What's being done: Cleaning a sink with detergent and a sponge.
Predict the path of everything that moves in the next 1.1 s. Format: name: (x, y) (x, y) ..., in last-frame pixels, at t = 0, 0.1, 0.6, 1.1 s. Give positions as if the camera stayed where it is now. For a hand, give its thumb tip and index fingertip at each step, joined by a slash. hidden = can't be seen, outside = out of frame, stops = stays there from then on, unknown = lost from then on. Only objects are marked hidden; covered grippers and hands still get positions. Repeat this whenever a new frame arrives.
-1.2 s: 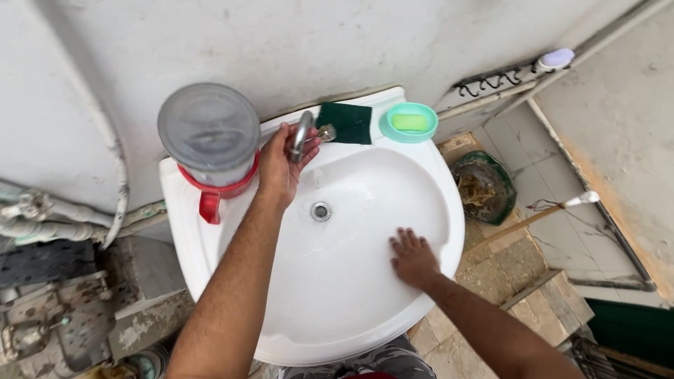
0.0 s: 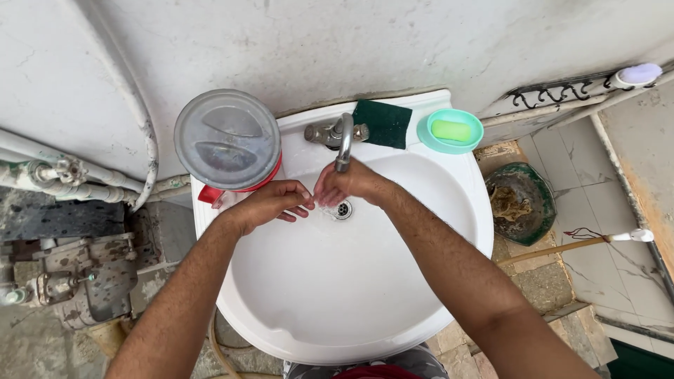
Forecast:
left hand: (306, 197)/(310, 205) (303, 200)/(308, 205) (313, 204)/(320, 208) (353, 195)/(353, 219)
right hand: (324, 194)/(317, 199) (327, 173)/(322, 183) (332, 205)/(322, 212) (342, 198)/(344, 201)

